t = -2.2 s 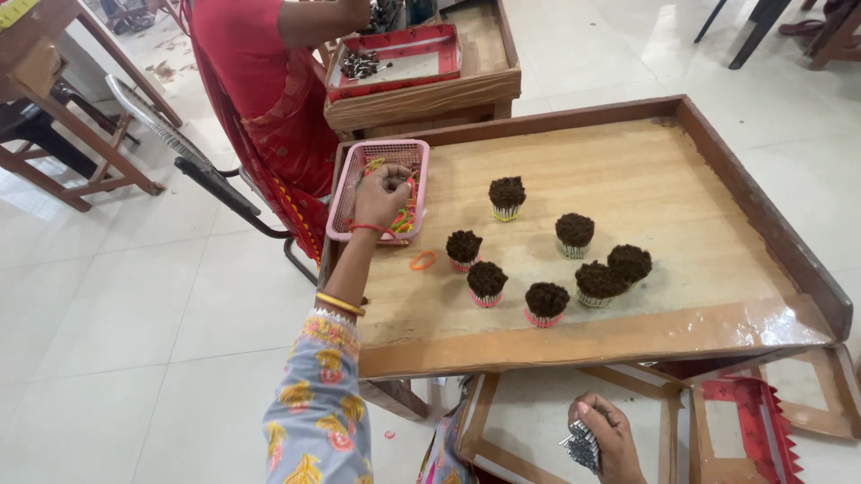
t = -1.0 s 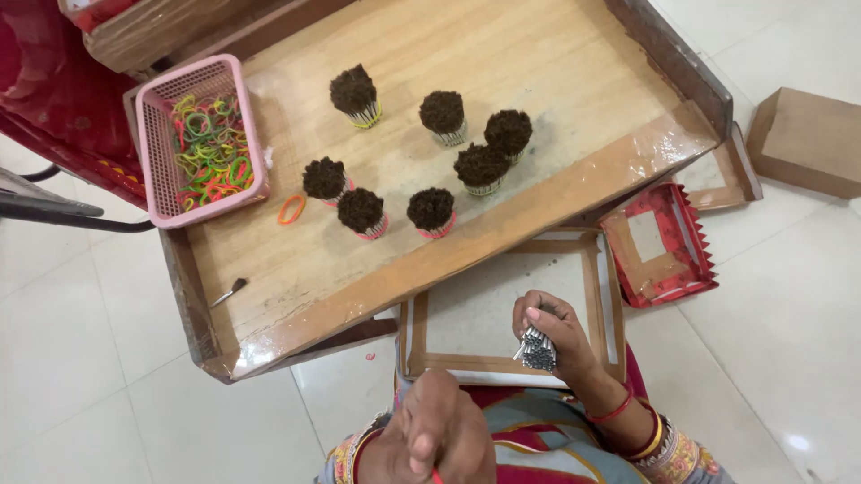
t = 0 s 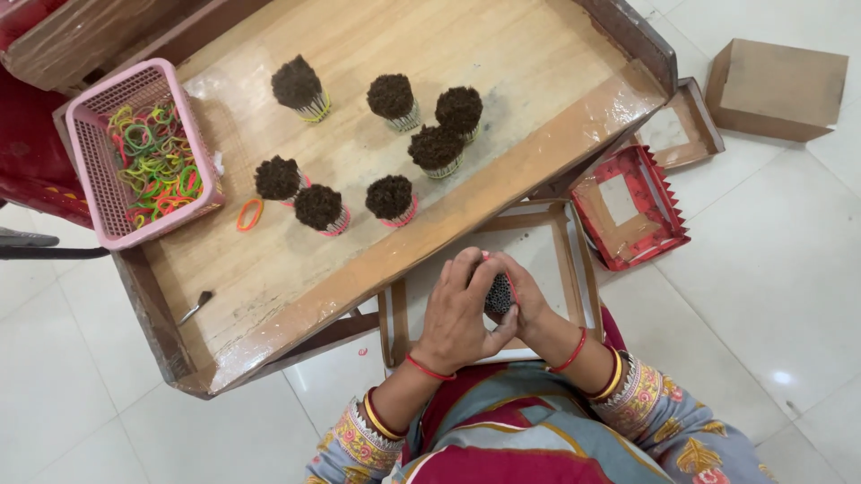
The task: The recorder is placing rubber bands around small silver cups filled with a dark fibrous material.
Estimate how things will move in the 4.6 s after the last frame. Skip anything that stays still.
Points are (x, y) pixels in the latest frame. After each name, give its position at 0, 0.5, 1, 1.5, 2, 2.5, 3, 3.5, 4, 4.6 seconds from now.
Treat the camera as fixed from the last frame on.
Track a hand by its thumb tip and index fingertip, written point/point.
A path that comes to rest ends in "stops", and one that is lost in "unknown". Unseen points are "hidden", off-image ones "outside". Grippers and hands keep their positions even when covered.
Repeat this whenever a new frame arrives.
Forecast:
bundle of silver tubes with dark fibrous top: (499, 293) (474, 259) (370, 220) (385, 216) (377, 213) (366, 225) (355, 236) (355, 236) (355, 236) (365, 227)
small silver bundle with dark top and pink band: (391, 200) (394, 202) (317, 203) (317, 203) (351, 188) (347, 190) (347, 190) (347, 190) (347, 190) (368, 193)
small silver bundle with dark top and pink band: (321, 210) (321, 210) (321, 210) (321, 210) (328, 218) (322, 227) (322, 227) (322, 227) (322, 227) (344, 225)
orange rubber band: (250, 215) (250, 215) (250, 215) (250, 215) (250, 215) (233, 227) (213, 239) (202, 248) stops
pink-red rubber band: (511, 289) (478, 246) hidden hidden hidden hidden hidden hidden hidden hidden
pink-red rubber band: hidden hidden hidden (331, 274) (267, 276) (267, 276) (267, 276) (342, 222) (350, 191) (382, 239)
left hand: (514, 310)/(501, 260) (418, 224)/(413, 189) (364, 285)/(359, 239) (318, 323)/(320, 312) (364, 246)/(298, 189) (265, 218)/(254, 211) (249, 247)/(232, 242) (312, 229)/(325, 230) (302, 223)/(312, 226) (323, 199)/(330, 209)
right hand: (496, 253)/(483, 259) (471, 214)/(468, 230) (382, 214)/(375, 182) (398, 232)/(382, 172) (381, 244)/(363, 141) (379, 238)/(361, 146) (347, 231)/(324, 212) (358, 217)/(351, 222) (395, 151)/(382, 158) (378, 163)/(380, 175)

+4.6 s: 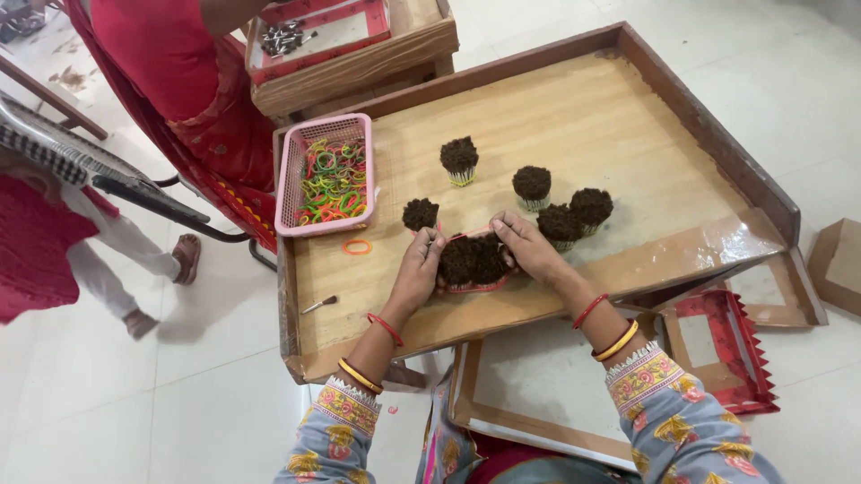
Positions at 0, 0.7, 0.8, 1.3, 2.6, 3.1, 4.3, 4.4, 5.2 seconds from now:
bundle of silver tubes with dark fibrous top: (484, 265) (472, 260) (472, 259) (492, 255) (488, 251) (488, 251) (480, 229) (476, 230) (472, 240)
left hand: (441, 239)/(442, 249) (439, 245)/(438, 243) (439, 246)/(436, 242) (492, 276)/(487, 237) (483, 284)/(472, 213) (479, 297)/(470, 214) (480, 226)/(455, 206) (476, 226)/(451, 208) (443, 228)/(478, 218)
right hand: (495, 225)/(492, 235) (489, 237)/(489, 233) (489, 235)/(489, 231) (503, 263)/(491, 238) (495, 272)/(495, 235) (499, 274)/(498, 235) (497, 256)/(497, 248) (496, 255)/(495, 247) (513, 210)/(510, 203)

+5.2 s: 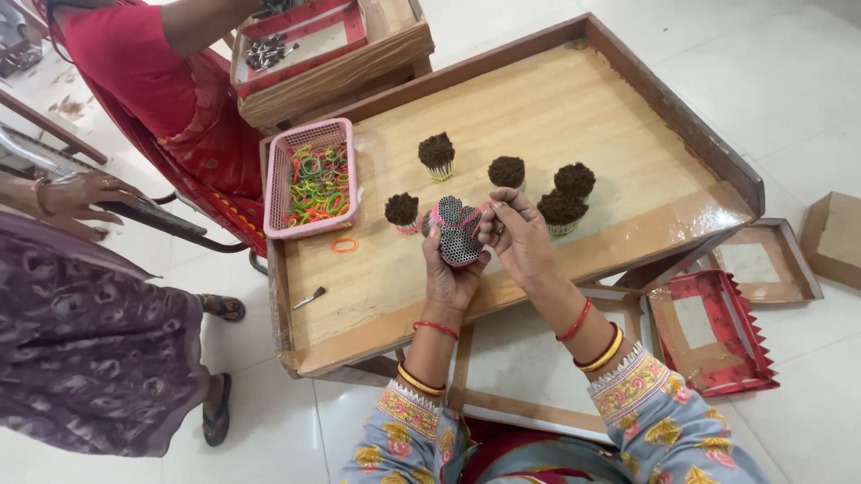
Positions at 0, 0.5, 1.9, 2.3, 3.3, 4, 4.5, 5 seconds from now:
bundle of silver tubes with dark fibrous top: (456, 233) (461, 232) (477, 236) (485, 230) (468, 237) (485, 236) (445, 238) (466, 240)
pink-red rubber band: hidden hidden (490, 185) (536, 217) (498, 205) (508, 197) (517, 191) (498, 194)
left hand: (432, 226)/(466, 213) (462, 231)/(443, 208) (475, 244)/(450, 208) (497, 244)/(494, 208) (478, 260)/(444, 202) (489, 242)/(469, 213) (422, 216)/(443, 206) (428, 236)/(426, 223)
right hand: (499, 202)/(495, 196) (468, 216)/(468, 209) (515, 195)/(490, 186) (552, 219)/(524, 203) (488, 263)/(487, 202) (499, 230)/(491, 235) (531, 187)/(527, 185) (509, 203)/(498, 188)

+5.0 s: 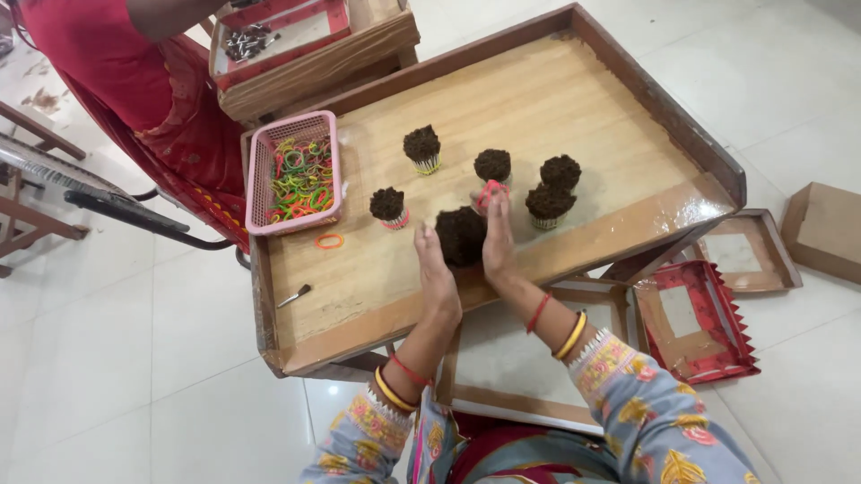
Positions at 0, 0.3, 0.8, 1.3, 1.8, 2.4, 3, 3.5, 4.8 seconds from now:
bundle of silver tubes with dark fibrous top: (461, 237) (469, 242) (454, 255) (454, 255) (454, 255) (454, 255) (454, 255) (454, 255) (436, 275)
pink-red rubber band: (491, 192) (503, 202) (486, 177) (495, 172) (459, 197) stops
pink-red rubber band: hidden hidden (486, 177) (495, 171) hidden hidden (377, 134) stops
pink-red rubber band: hidden hidden (487, 177) (496, 171) (434, 191) (460, 246) (458, 231) hidden hidden
left hand: (421, 233)/(419, 220) (475, 239)/(462, 199) (396, 218)/(398, 203) (456, 205)/(448, 171) (430, 191)/(424, 191) (408, 209)/(415, 220) (434, 237)/(436, 246) (439, 245)/(438, 240) (451, 266)/(453, 253)
right hand: (502, 201)/(490, 186) (523, 211)/(510, 195) (508, 181)/(483, 169) (494, 185)/(485, 176) (451, 189)/(454, 158) (509, 177)/(502, 187) (487, 220)/(484, 229) (492, 230)/(489, 225) (472, 279)/(454, 246)

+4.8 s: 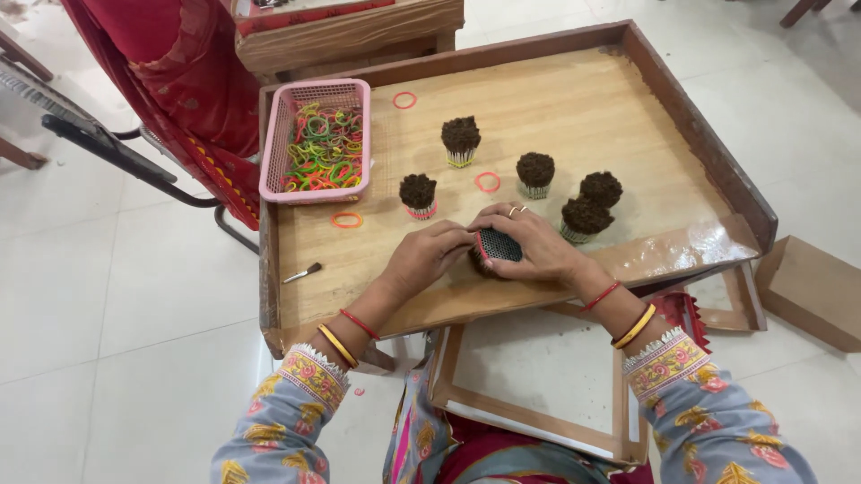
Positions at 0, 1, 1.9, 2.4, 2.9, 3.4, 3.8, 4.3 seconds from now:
bundle of silver tubes with dark fibrous top: (496, 249) (503, 246) (523, 230) (531, 235) (533, 232) (533, 213) (496, 224) (551, 230)
left hand: (468, 249)/(472, 236) (465, 304)/(465, 293) (507, 262)/(480, 200) (504, 263)/(493, 206) (499, 260)/(488, 199) (500, 218)/(493, 188) (481, 247)/(481, 218) (482, 220)/(488, 209)
right hand: (489, 265)/(475, 229) (494, 263)/(486, 239) (489, 235)/(512, 212) (524, 230)/(508, 200) (493, 247)/(494, 200) (507, 245)/(535, 178) (532, 216)/(549, 181) (508, 246)/(520, 197)

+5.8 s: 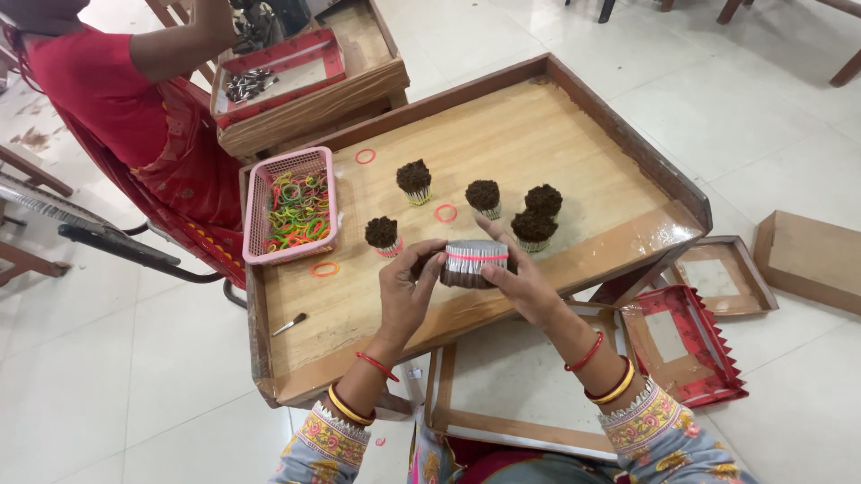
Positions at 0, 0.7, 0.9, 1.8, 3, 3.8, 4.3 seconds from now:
bundle of silver tubes with dark fibrous top: (474, 263) (483, 267) (487, 266) (491, 258) (498, 260) (512, 240) (465, 266)
left hand: (442, 258)/(443, 244) (445, 278)/(454, 256) (446, 282)/(457, 257) (459, 277)/(461, 258) (465, 274)/(469, 254) (403, 251)/(416, 250) (466, 293)/(442, 239)
right hand: (487, 267)/(478, 223) (475, 279)/(484, 238) (476, 277)/(488, 239) (474, 274)/(495, 240) (480, 273)/(501, 240) (494, 259)/(522, 225) (454, 293)/(473, 225)

